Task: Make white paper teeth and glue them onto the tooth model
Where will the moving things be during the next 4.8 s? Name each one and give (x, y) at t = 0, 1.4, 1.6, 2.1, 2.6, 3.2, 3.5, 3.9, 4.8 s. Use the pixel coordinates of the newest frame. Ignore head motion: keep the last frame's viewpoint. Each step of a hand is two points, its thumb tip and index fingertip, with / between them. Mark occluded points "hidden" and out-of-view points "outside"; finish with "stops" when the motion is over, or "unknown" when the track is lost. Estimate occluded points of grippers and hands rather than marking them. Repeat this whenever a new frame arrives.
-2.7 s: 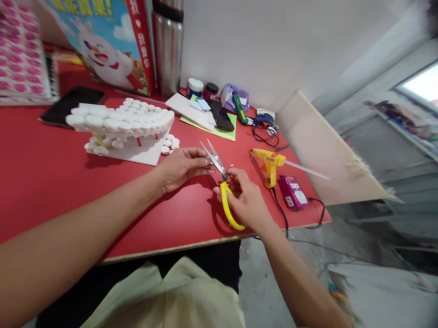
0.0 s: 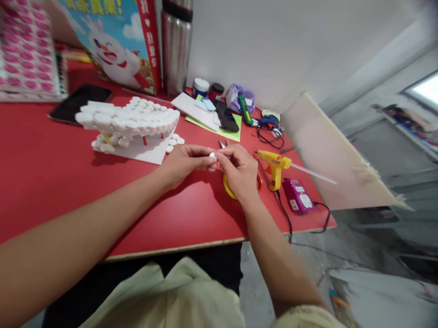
left hand: (223, 161)/(218, 156) (219, 162)/(221, 158) (220, 162)/(220, 156) (211, 151)/(216, 151) (222, 159)/(220, 161) (217, 157)/(216, 160) (212, 151)/(212, 152) (219, 166)/(218, 162) (219, 164)/(217, 161)
right hand: (218, 152)/(215, 156) (217, 157)/(220, 164) (218, 152)/(218, 162) (231, 149)/(232, 151) (214, 163)/(209, 157) (215, 163)/(211, 145) (209, 161)/(209, 153) (216, 162)/(206, 157) (266, 169)/(271, 177)

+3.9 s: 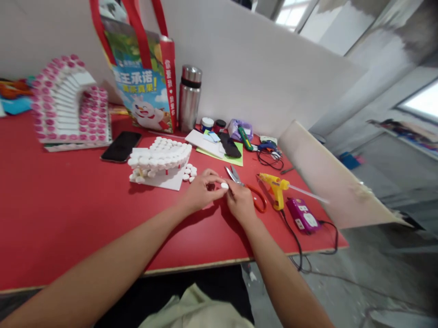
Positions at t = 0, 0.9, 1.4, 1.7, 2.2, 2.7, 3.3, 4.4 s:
yellow hot glue gun: (275, 186) (278, 186) (288, 180) (255, 186) (251, 188) (250, 189) (251, 189) (252, 176)
small white paper tooth: (224, 186) (220, 187) (218, 181) (215, 175) (216, 175) (217, 177) (218, 176) (220, 180)
left hand: (227, 191)/(226, 187) (227, 189)/(225, 186) (223, 182)/(222, 179) (213, 178)/(220, 170) (213, 177)/(219, 173) (214, 179)/(218, 174) (215, 178)/(218, 173) (225, 181)/(221, 178)
right hand: (224, 187)/(216, 182) (269, 191)/(275, 197) (276, 183)/(274, 183) (245, 191)/(241, 196) (241, 194)/(242, 210) (240, 194)/(243, 212) (241, 195)/(246, 214) (252, 175)/(245, 178)

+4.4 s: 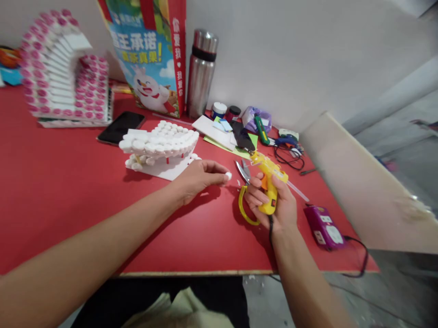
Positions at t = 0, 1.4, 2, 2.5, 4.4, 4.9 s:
yellow hot glue gun: (270, 175) (242, 173) stops
small white paper tooth: (229, 176) (150, 166) (151, 166) hidden hidden hidden
left hand: (234, 178)/(230, 174) (149, 171)/(152, 170) (150, 171)/(150, 169) (153, 172)/(144, 170) (143, 172)/(148, 168) (143, 171)/(150, 166)
right hand: (269, 174)/(259, 177) (241, 175)/(235, 177) stops

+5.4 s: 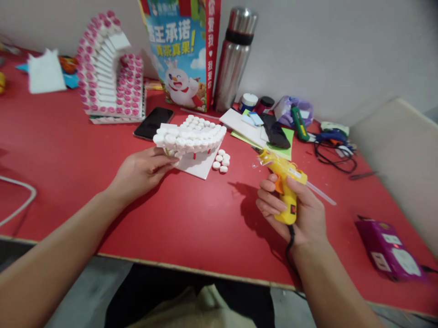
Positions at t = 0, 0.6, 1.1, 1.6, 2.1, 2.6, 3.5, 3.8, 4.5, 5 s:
yellow hot glue gun: (284, 173) (286, 173) (285, 172) (287, 172) (298, 170) (302, 171) (307, 172) (308, 173) (346, 143) (318, 158)
white tooth model on card base: (190, 141) (190, 141) (190, 141) (190, 141) (191, 142) (200, 143) (199, 145) (198, 146) (196, 143) (196, 143)
left hand: (175, 166)/(180, 163) (164, 166)/(169, 161) (169, 165)/(175, 165) (159, 162)/(162, 159) (176, 165)/(155, 131) (191, 170)/(175, 128) unknown
right hand: (285, 178)/(275, 180) (285, 178)/(277, 179) (283, 179)/(275, 178) (287, 179)/(278, 179) (296, 175)/(288, 176) (300, 177)/(290, 177) (306, 178)/(291, 177) (305, 178)/(292, 177) (334, 143)/(318, 146) (308, 157)/(298, 159)

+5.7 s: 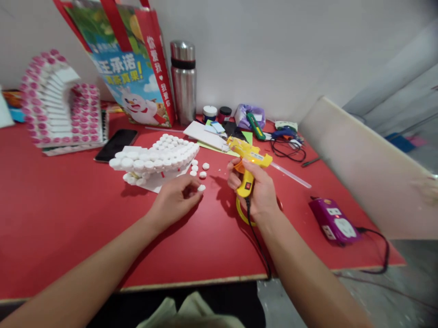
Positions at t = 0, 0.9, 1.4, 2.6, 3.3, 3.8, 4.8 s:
yellow hot glue gun: (250, 158) (239, 164) (233, 173) (233, 173) (234, 172) (226, 167) (189, 135)
small white paper tooth: (202, 188) (193, 173) (191, 169) (193, 169) (191, 167) (168, 195) (122, 179)
left hand: (203, 190)/(199, 191) (194, 176)/(196, 169) (191, 173)/(192, 166) (192, 174)/(194, 165) (189, 173)/(188, 164) (174, 195)/(173, 194) (129, 177)/(124, 174)
right hand: (242, 161)/(235, 163) (230, 170)/(225, 175) (222, 182)/(227, 196) (222, 182)/(230, 196) (222, 182)/(232, 196) (222, 171)/(218, 179) (182, 139)/(184, 146)

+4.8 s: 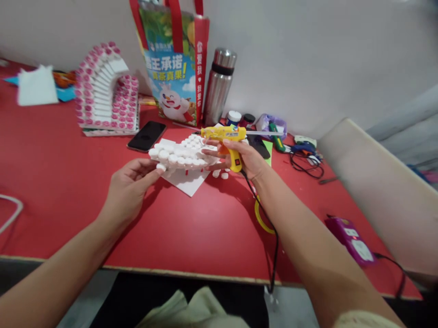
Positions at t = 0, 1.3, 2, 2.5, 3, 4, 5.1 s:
yellow hot glue gun: (228, 138) (266, 172) (268, 170) (273, 170) stops
small white paper tooth: (161, 169) (191, 170) hidden hidden hidden hidden hidden
white tooth model on card base: (188, 159) (214, 163) stops
left hand: (166, 167)/(159, 164) (191, 172)/(194, 170) (194, 174)/(195, 175) (189, 177)/(188, 170) (193, 173)/(191, 173) (180, 169)/(186, 169) (177, 168)/(187, 166)
right hand: (223, 140)/(219, 147) (263, 179)/(255, 185) (267, 177)/(257, 182) (270, 177)/(260, 181) stops

